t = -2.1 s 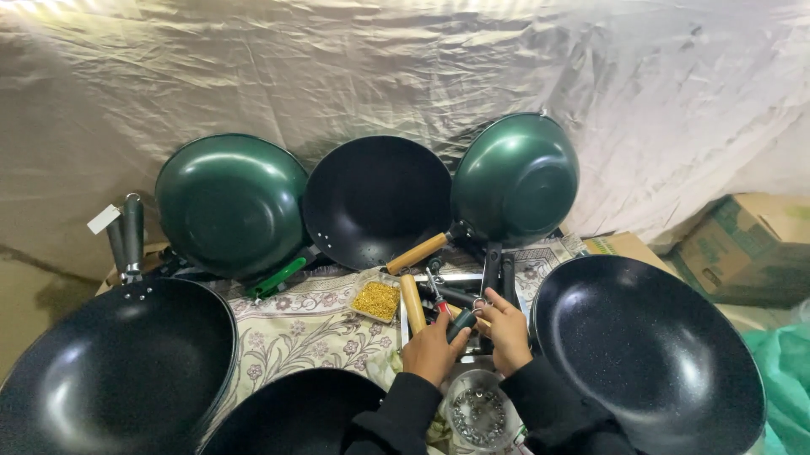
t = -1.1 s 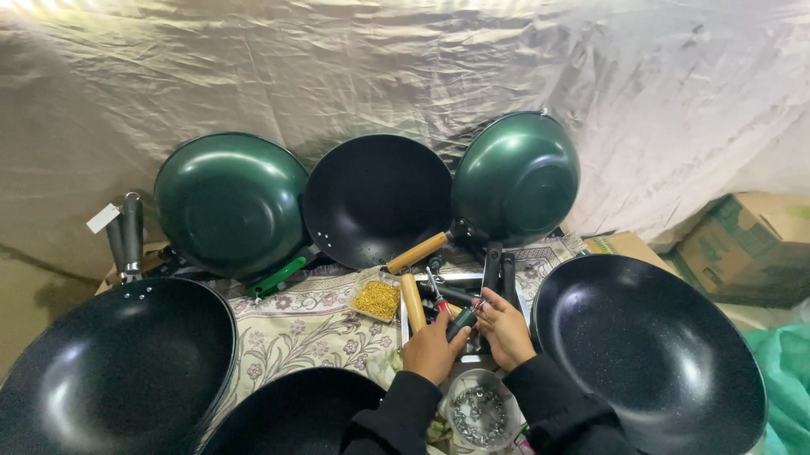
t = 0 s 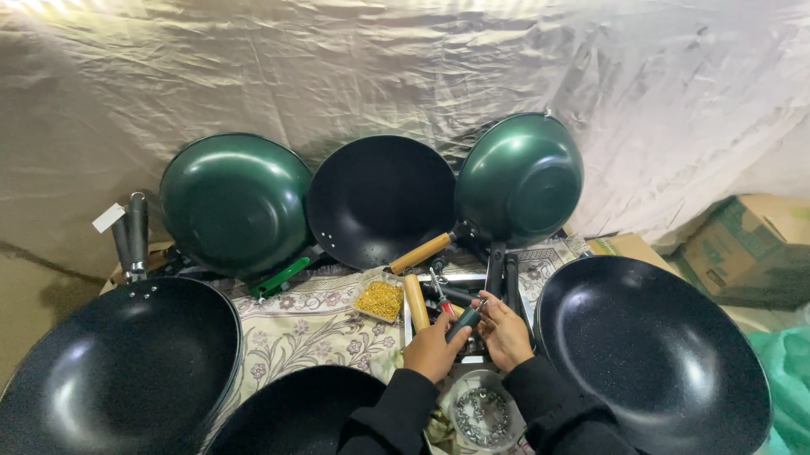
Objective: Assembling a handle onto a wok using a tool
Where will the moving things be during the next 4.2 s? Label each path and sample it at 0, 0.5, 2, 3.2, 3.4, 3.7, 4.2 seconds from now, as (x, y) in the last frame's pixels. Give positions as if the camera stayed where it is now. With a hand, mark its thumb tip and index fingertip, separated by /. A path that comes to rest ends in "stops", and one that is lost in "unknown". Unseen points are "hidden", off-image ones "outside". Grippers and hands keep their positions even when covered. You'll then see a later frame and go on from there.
left hand: (467, 328)/(456, 325) (459, 358)/(444, 342) (456, 361)/(439, 351) (483, 338)/(458, 323) (477, 331)/(459, 330) stops

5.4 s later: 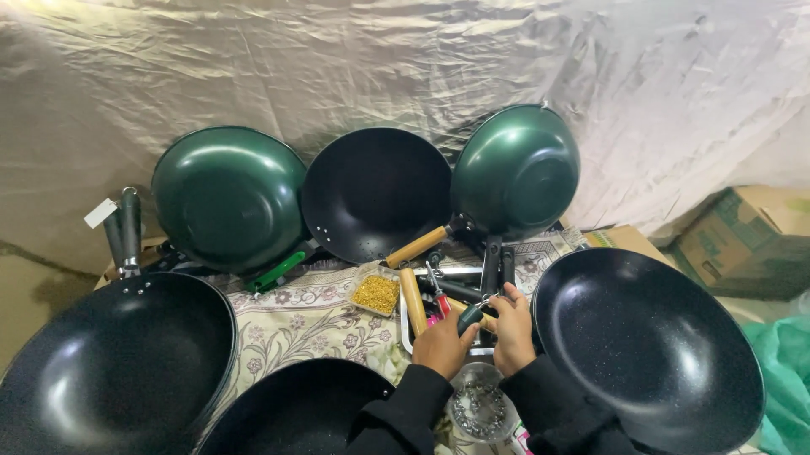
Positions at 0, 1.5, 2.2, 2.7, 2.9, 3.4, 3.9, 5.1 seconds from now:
left hand: (475, 326)/(461, 320) (474, 325)/(459, 320) (475, 325)/(459, 321) (475, 325)/(457, 320) (475, 325)/(459, 321) (472, 327)/(457, 323) (436, 345)/(429, 359) (437, 373)/(430, 353)
right hand: (495, 299)/(504, 284) (500, 292)/(503, 276) (498, 298)/(503, 278) (491, 296)/(489, 283) (489, 296)/(486, 285) (483, 296)/(481, 285) (479, 298)/(483, 288) (489, 294)/(487, 290)

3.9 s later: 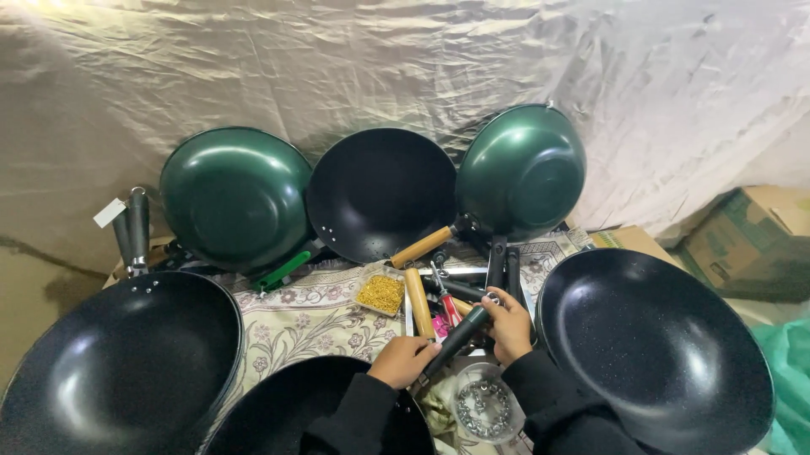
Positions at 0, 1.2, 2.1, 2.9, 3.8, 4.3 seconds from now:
left hand: (440, 345)/(433, 359) (441, 373)/(434, 353) (431, 350)/(431, 355) (441, 371)/(433, 355) (439, 364)/(432, 355) (438, 364)/(432, 355)

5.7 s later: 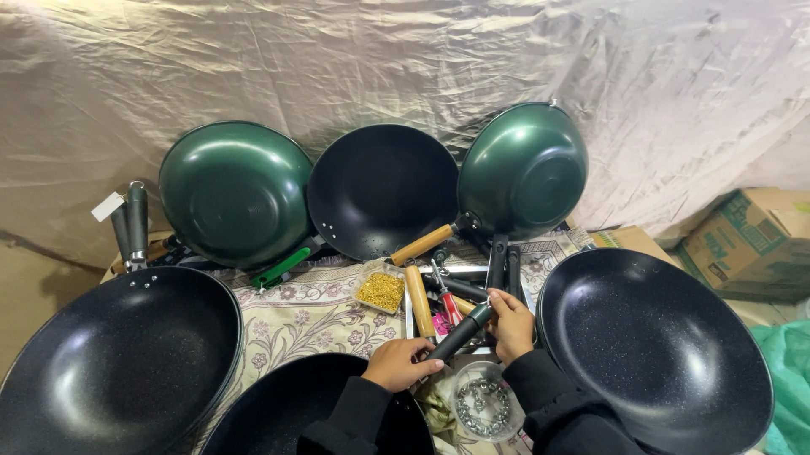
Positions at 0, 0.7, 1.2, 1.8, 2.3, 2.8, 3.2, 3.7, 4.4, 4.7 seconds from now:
black and green wok handle: (461, 334) (461, 331) (468, 321) stops
left hand: (441, 362)/(435, 352) (446, 359)/(434, 359) (483, 323)/(470, 312) (480, 319)/(459, 324) stops
right hand: (493, 293)/(489, 290) (495, 297)/(488, 286) (495, 297)/(488, 286) (494, 304)/(493, 286) (500, 301)/(500, 280) (496, 297)/(491, 284) (494, 297)/(488, 286) (489, 295)/(487, 284) (493, 297)/(491, 285) (490, 299)/(506, 285)

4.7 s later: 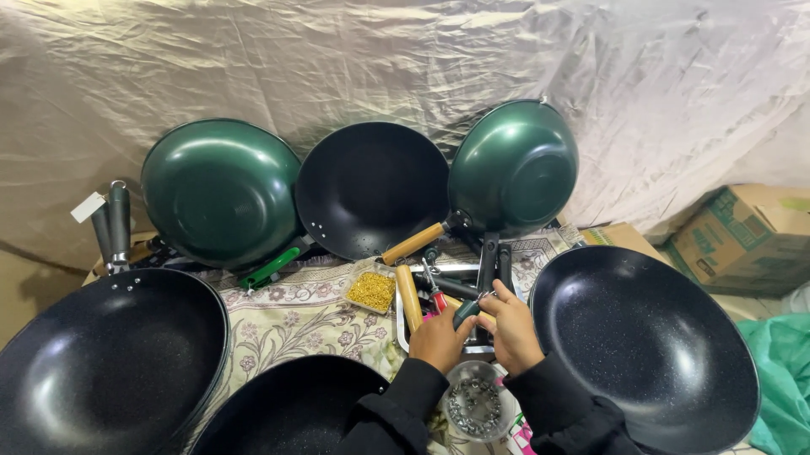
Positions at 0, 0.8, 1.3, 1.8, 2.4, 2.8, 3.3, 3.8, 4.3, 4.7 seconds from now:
right hand: (482, 299)/(498, 284) (488, 301)/(487, 286) (486, 297)/(482, 285) (487, 303)/(489, 287) (490, 299)/(483, 279) (487, 294)/(485, 279) (483, 292)/(480, 284) (485, 301)/(488, 275) (485, 302)/(493, 282) (480, 293)/(482, 285)

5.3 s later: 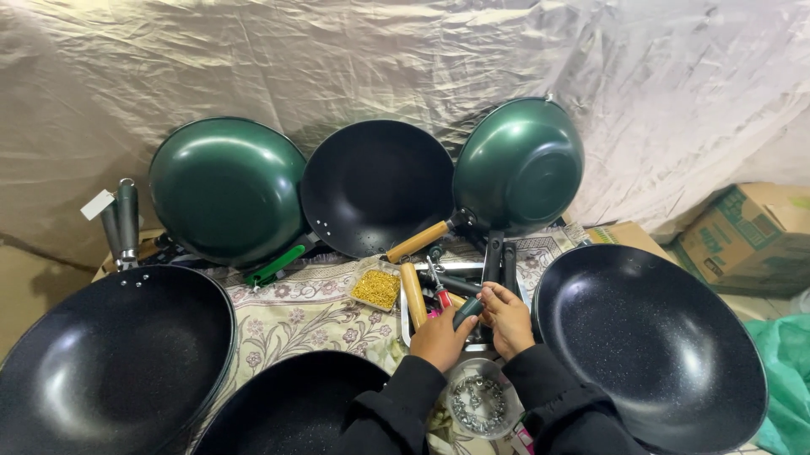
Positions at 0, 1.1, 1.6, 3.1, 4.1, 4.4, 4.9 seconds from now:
left hand: (477, 318)/(460, 324) (458, 345)/(434, 343) (458, 345)/(433, 347) stops
right hand: (483, 287)/(484, 284) (502, 295)/(499, 278) (492, 294)/(487, 287) (497, 290)/(484, 288) (502, 292)/(489, 281) (500, 293)/(488, 280) (494, 295)/(494, 292)

